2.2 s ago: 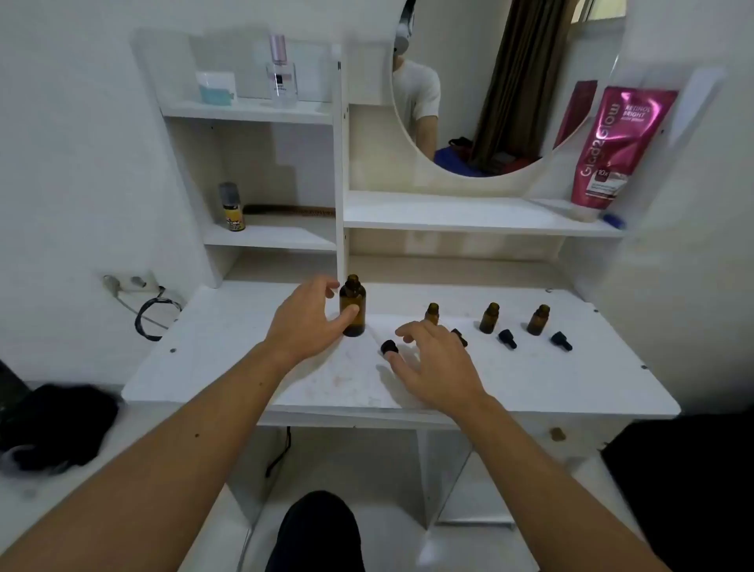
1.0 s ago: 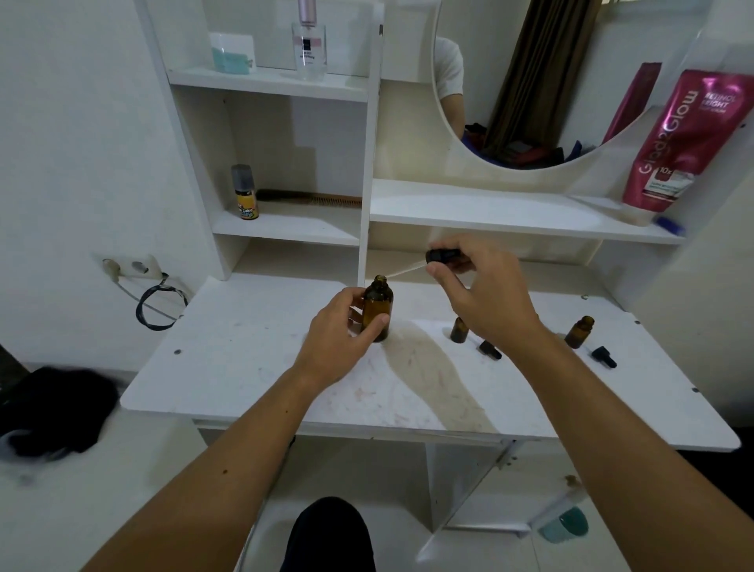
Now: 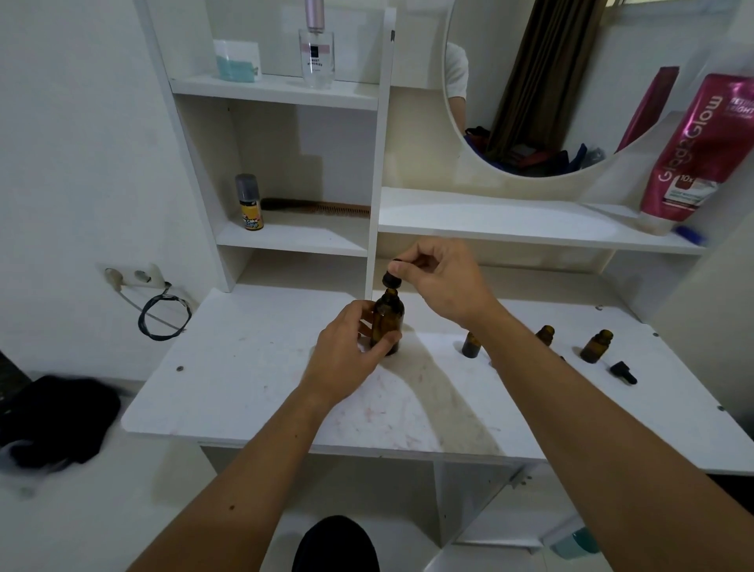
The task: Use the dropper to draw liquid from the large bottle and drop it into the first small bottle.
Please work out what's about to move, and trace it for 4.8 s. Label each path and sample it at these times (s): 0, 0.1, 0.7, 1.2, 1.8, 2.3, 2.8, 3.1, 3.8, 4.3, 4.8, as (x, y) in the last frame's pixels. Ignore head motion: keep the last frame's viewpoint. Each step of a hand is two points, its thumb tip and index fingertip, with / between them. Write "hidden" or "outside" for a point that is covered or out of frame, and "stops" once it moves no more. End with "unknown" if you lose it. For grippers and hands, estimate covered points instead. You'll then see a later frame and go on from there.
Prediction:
large glass dropper with black cap: (391, 280) (392, 280) (403, 239) (467, 234) (523, 279) (513, 287) (507, 293) (509, 290) (451, 233) (403, 260) (396, 275)
left hand: (397, 332)/(378, 310) (397, 332)/(378, 310) (399, 333)/(377, 309) (430, 361)/(401, 341) (487, 346)/(466, 319) (483, 346)/(472, 330) (482, 347)/(472, 329) (483, 348)/(472, 328) (388, 354)/(362, 329) (399, 340)/(376, 311) (398, 341)/(376, 314)
right hand: (394, 266)/(394, 268) (396, 265)/(393, 265) (408, 224)/(405, 217) (477, 217)/(476, 210) (529, 266)/(527, 259) (518, 277)/(517, 271) (512, 283)/(509, 282) (515, 281)/(510, 275) (464, 220)/(461, 212) (408, 250)/(405, 244) (401, 261)/(400, 265)

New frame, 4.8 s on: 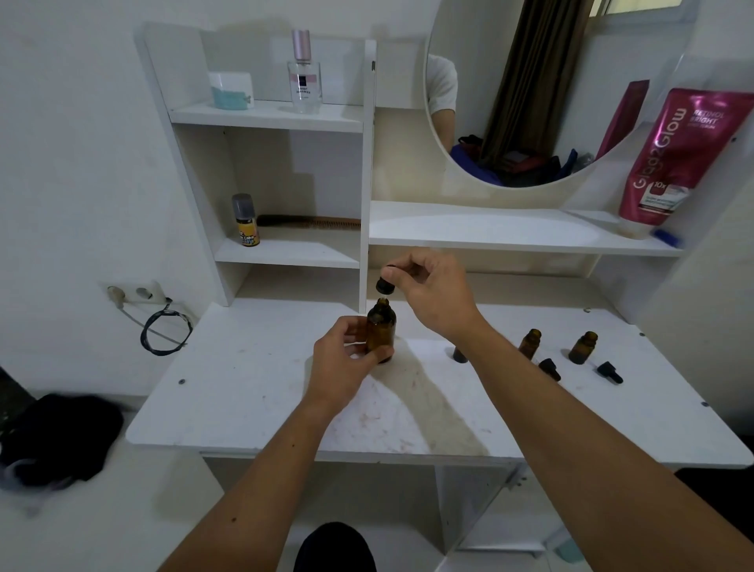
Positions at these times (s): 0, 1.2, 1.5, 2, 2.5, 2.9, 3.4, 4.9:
large glass dropper with black cap: (385, 285) (482, 278) (509, 290) (493, 301) (489, 304) (506, 291) (464, 267) (383, 286)
left hand: (390, 348)/(369, 323) (444, 368)/(420, 347) (471, 357)/(449, 331) (475, 352)/(462, 336) (473, 352)/(461, 334) (475, 352)/(456, 330) (416, 364)/(399, 363) (394, 342)/(369, 320)
right hand: (390, 272)/(389, 276) (493, 267)/(490, 259) (524, 279)/(519, 273) (505, 290)/(500, 286) (496, 293)/(491, 294) (518, 281)/(514, 275) (479, 259)/(475, 250) (389, 274)/(386, 269)

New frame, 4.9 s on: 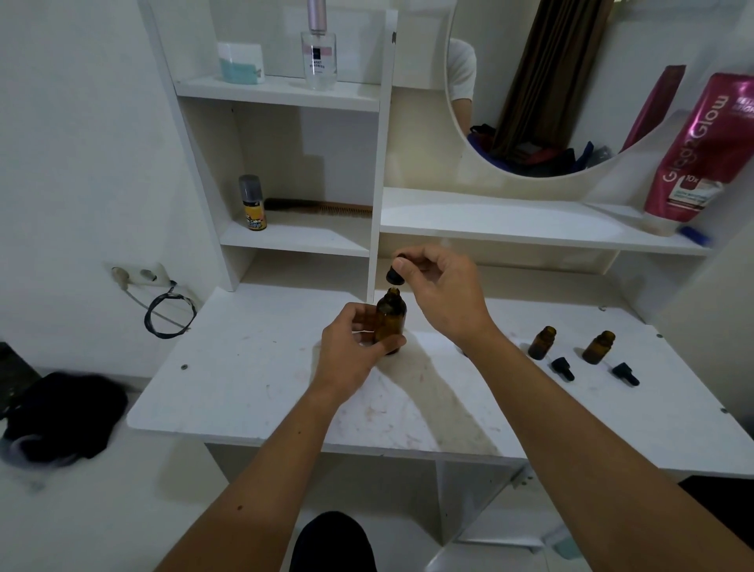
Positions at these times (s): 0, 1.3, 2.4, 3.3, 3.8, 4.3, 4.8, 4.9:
large glass dropper with black cap: (395, 276) (514, 272) (501, 300) (495, 267) (433, 244) (401, 266) (393, 294) (393, 295)
left hand: (403, 335)/(378, 310) (465, 357)/(440, 332) (489, 348)/(478, 331) (465, 357)/(446, 332) (393, 346)/(368, 324) (400, 337)/(376, 312) stops
right hand: (401, 263)/(398, 258) (530, 261)/(527, 252) (508, 289)/(507, 287) (509, 256)/(507, 250) (445, 230)/(443, 222) (409, 256)/(408, 250) (395, 284)/(394, 276) (395, 285)/(396, 273)

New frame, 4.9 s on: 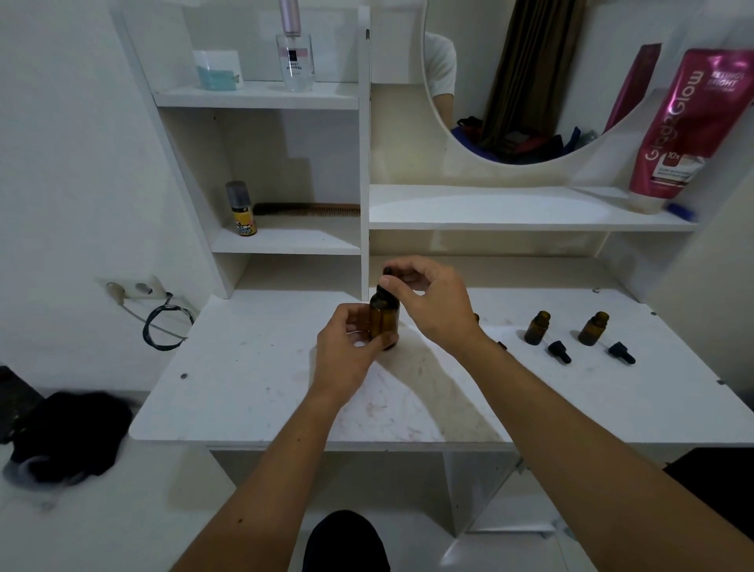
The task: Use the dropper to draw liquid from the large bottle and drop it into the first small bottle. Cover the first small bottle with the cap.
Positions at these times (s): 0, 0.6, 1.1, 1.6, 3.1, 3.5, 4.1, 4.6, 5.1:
small black dropper cap: (503, 346) (500, 348) (498, 351) (518, 330) (474, 316) stops
left hand: (394, 331)/(371, 310) (413, 353)/(382, 337) (474, 347)/(453, 323) (479, 340)/(469, 320) (471, 339)/(468, 321) stops
right hand: (388, 280)/(387, 269) (476, 315)/(482, 298) (496, 357)/(504, 344) (527, 339)/(524, 323) (480, 314)/(476, 304) (472, 320)/(482, 312) (472, 314)/(480, 308) (480, 318)/(470, 310) (474, 318)/(474, 313)

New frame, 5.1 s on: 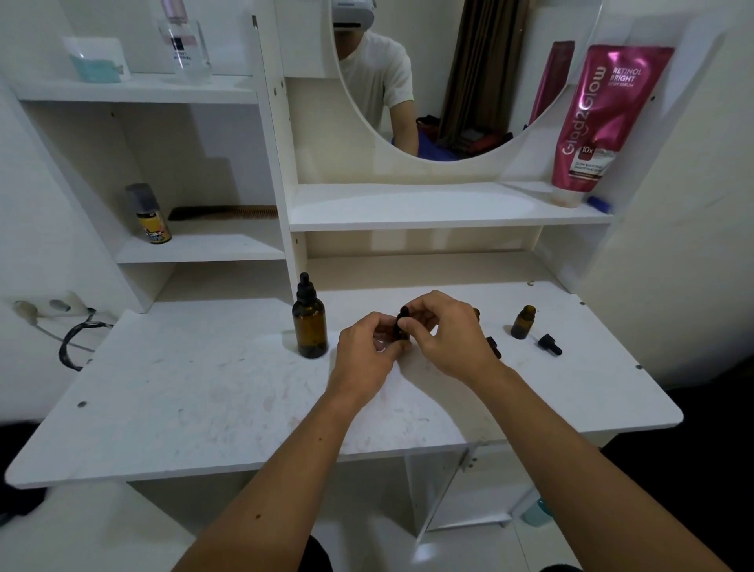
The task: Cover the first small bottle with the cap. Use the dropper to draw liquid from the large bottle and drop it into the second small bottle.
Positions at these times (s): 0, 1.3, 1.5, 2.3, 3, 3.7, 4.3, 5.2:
large glass dropper with black cap: (306, 289) (310, 292) (310, 291) (320, 238) (502, 268) (497, 279) (496, 279) (428, 237)
left hand: (403, 341)/(397, 323) (324, 343)/(300, 316) (321, 343)/(299, 316) (323, 344)/(292, 317) (469, 362)/(443, 332) (480, 330)/(471, 315) (479, 330)/(469, 316) (384, 369)/(363, 346)
right hand: (404, 320)/(406, 313) (307, 279)/(304, 274) (309, 279)/(307, 279) (323, 224)/(322, 214) (517, 254)/(515, 246) (512, 267)/(509, 265) (511, 266)/(505, 265) (443, 222)/(440, 211)

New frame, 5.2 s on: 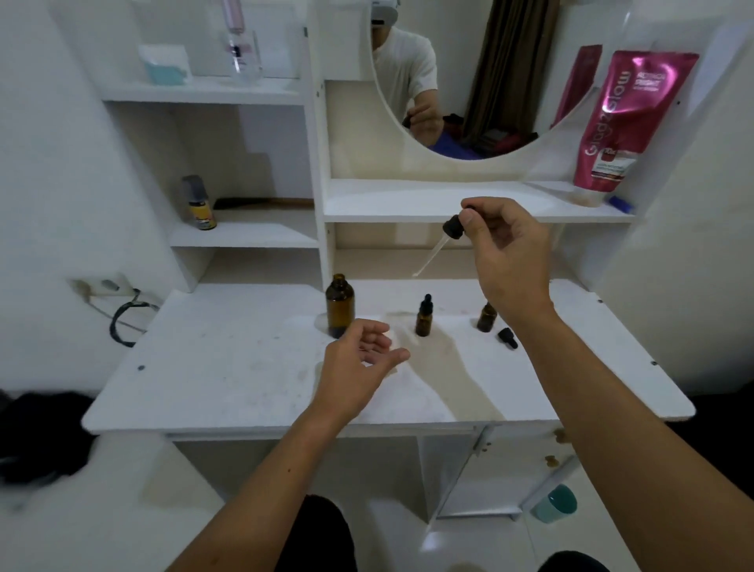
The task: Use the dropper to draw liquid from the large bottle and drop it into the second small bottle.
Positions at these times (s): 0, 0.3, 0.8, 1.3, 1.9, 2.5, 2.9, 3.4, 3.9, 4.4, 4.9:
large glass dropper with black cap: (452, 229) (374, 223) (339, 247) (334, 261) (362, 220) (492, 254) (539, 261) (520, 270) (518, 273) (536, 259) (466, 252)
left hand: (407, 350)/(388, 329) (347, 331)/(313, 313) (353, 323)/(327, 301) (353, 323)/(326, 300) (354, 326)/(320, 301) (454, 357)/(425, 325) (501, 338)/(474, 305) (491, 320)/(489, 305) (491, 320)/(489, 305) (488, 328)/(471, 306) (405, 356)/(395, 334)
right hand: (468, 215)/(466, 205) (386, 209)/(383, 201) (344, 236)/(344, 229) (336, 247)/(336, 248) (373, 205)/(370, 196) (508, 238)/(504, 229) (556, 250)/(551, 240) (534, 260)/(529, 260) (531, 261)/(525, 262) (554, 247)/(549, 239) (484, 239)/(479, 230)

